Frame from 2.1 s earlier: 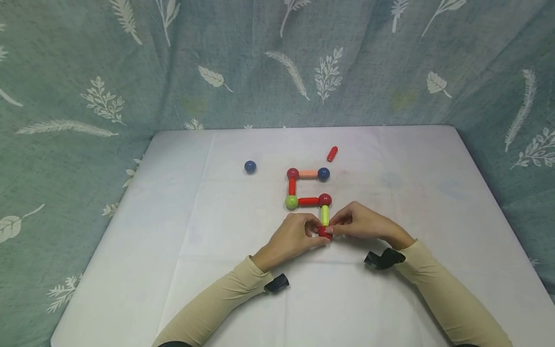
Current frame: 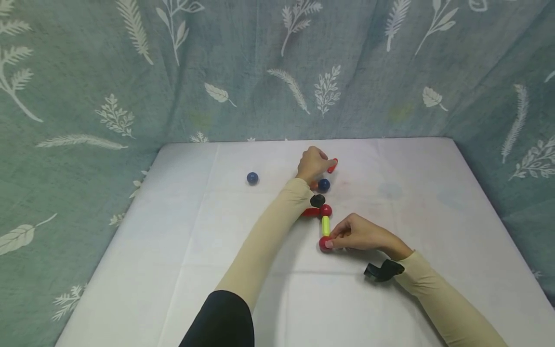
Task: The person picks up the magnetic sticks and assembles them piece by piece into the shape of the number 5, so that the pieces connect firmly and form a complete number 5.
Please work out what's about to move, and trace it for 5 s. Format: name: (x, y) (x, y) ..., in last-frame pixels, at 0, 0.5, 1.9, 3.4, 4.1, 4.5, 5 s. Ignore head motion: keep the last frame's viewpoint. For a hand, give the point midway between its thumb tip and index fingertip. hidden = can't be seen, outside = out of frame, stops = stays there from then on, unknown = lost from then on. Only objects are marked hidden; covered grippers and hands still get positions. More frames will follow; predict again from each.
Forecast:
red magnetic stick: (332, 166) (333, 166) (325, 174) (301, 227) (306, 239) (309, 241) (309, 242)
left hand: (320, 161) (321, 168) (311, 178) (288, 230) (292, 241) stops

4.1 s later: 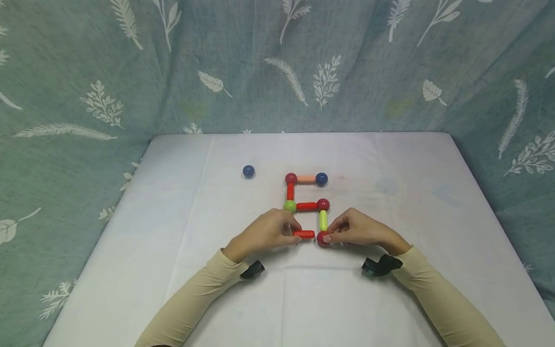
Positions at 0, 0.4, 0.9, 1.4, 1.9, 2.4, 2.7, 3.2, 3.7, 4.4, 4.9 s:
blue magnetic ball: (248, 172) (248, 172) (248, 172) (248, 172) (248, 172) (248, 172) (248, 172) (248, 171) (249, 176) (271, 203) (281, 224)
left hand: (290, 236) (292, 238) (292, 239) (290, 235) (251, 182) (229, 166) (233, 166) (238, 171) (239, 176) (261, 204) (272, 225)

